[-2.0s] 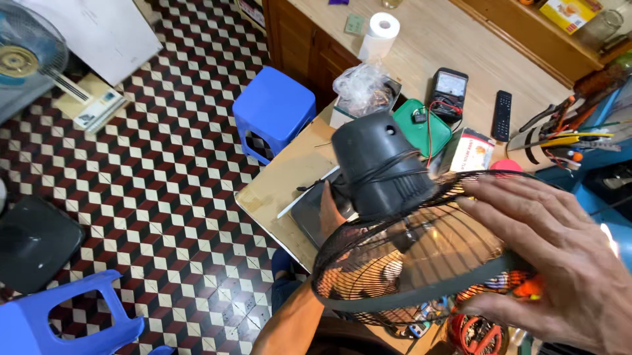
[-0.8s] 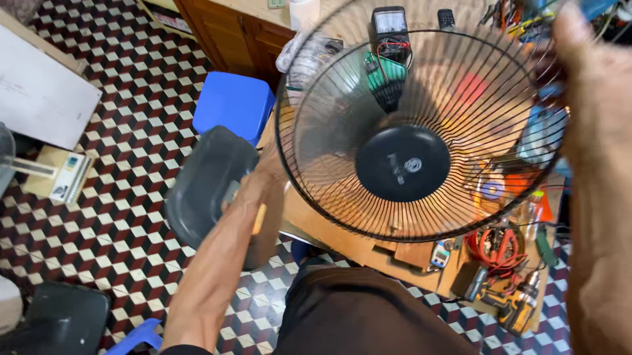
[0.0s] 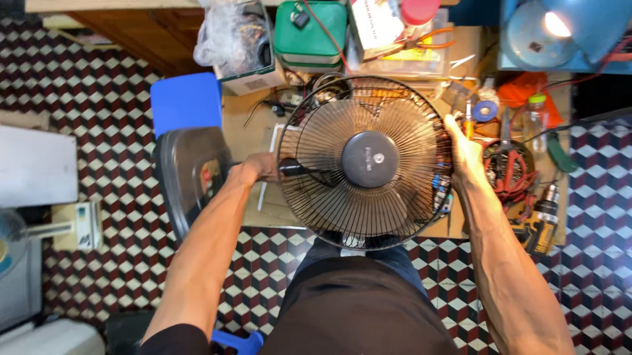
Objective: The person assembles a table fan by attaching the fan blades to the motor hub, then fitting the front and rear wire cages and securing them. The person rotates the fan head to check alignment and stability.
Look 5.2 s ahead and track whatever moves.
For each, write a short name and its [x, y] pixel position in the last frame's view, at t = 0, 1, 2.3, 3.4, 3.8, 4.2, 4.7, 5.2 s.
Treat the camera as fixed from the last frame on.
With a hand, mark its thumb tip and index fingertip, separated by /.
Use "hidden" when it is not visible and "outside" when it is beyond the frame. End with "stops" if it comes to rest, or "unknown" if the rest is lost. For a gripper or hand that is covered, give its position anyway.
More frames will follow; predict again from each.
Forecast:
black table fan with wire cage: [341, 163] [342, 161] [348, 166] [364, 166] [370, 171] stops
left hand: [281, 172]/[281, 166] [274, 175]/[284, 173] [278, 174]/[288, 171] [297, 198]/[304, 194] [312, 215]/[315, 205] [314, 212]/[324, 204] [314, 211]/[325, 206] [318, 216]/[319, 208]
right hand: [450, 119]/[446, 130] [456, 118]/[447, 131] [284, 158]/[291, 134] [299, 167]/[317, 150] [308, 189]/[309, 179] [316, 206]/[329, 181] [313, 207]/[324, 185] [298, 185]/[319, 168]

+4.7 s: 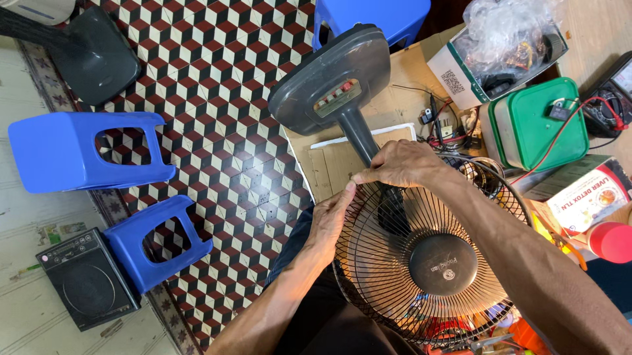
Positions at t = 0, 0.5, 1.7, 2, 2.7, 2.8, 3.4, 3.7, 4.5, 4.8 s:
black table fan with wire cage: [415, 232] [418, 231] [420, 228] [411, 227] [419, 206] [419, 203] [408, 193] [412, 181] [421, 207] [424, 203]
left hand: [352, 188]/[357, 191] [349, 194]/[353, 187] [376, 197]/[360, 175] [395, 155]/[396, 156] [362, 158]/[369, 161] [340, 178]/[363, 188] [336, 172]/[357, 184] [332, 201]/[353, 202] [334, 211]/[340, 203] [336, 208]/[342, 198]
right hand: [356, 184]/[379, 181] [371, 158]/[394, 168] [392, 150]/[394, 146] [418, 153]/[434, 151] [531, 179]/[504, 177] [551, 211]/[528, 190] [543, 226]/[508, 213] [520, 254]/[494, 234] [475, 318]/[466, 289] [478, 314]/[468, 287]

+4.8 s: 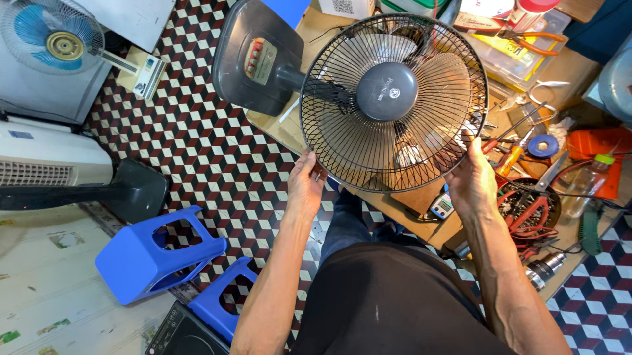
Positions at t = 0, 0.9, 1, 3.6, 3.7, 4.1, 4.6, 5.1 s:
black table fan with wire cage: [365, 96] [350, 82] [342, 78] [244, 28] [220, 24] [300, 60] [286, 51] [286, 51]
left hand: [311, 155]/[313, 146] [294, 131]/[289, 117] [292, 112]/[290, 84] [280, 81]/[275, 67] [281, 78]/[276, 62] [304, 91]/[305, 78] [300, 99]/[305, 90] [305, 104]/[311, 79]
right hand: [479, 140]/[462, 132] [474, 132]/[454, 124] [471, 127]/[452, 120] unknown

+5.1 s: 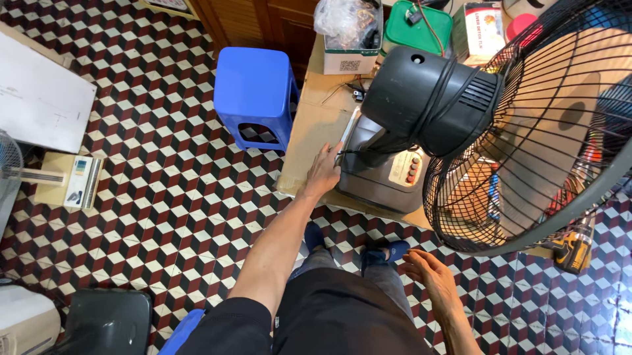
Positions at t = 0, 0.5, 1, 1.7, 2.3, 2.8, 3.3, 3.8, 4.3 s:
black power cord with plug: [342, 156] [343, 158] [339, 154] [335, 143] [342, 144] [338, 148] [343, 143] [325, 154] hidden
left hand: [336, 167]/[337, 143] [341, 158]/[340, 155] [336, 140]/[338, 137] [334, 156]/[334, 141] [349, 149]/[343, 144] [336, 149]/[339, 134] [336, 134]/[335, 132] [313, 157]/[309, 160] [374, 216]/[381, 217]
right hand: [415, 253]/[408, 251] [393, 249]/[388, 249] [391, 259]/[388, 256] [394, 256]/[393, 254] [353, 218]/[356, 213] [362, 237]/[361, 234] [378, 248]/[378, 247] [385, 255]/[381, 252] [482, 184]/[484, 178]

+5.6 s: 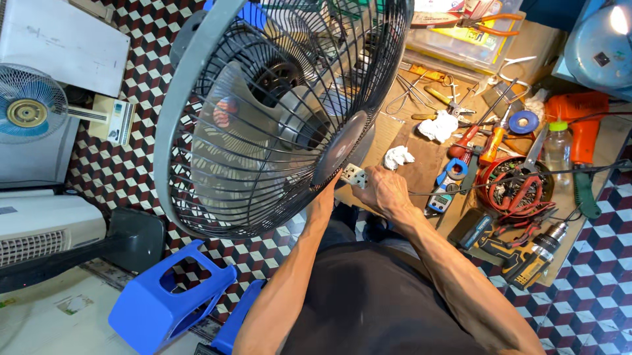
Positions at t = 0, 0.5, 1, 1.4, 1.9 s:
white power strip: [355, 177] [351, 180] [353, 180] [352, 176] [337, 171]
left hand: [334, 178]/[338, 167] [341, 173]/[340, 170] [344, 170]/[341, 168] [342, 170]/[338, 167] [305, 211]/[301, 206]
right hand: [354, 189]/[365, 180] [351, 191]/[361, 175] [348, 189]/[360, 175] [347, 187]/[355, 168] [343, 162]/[343, 150]

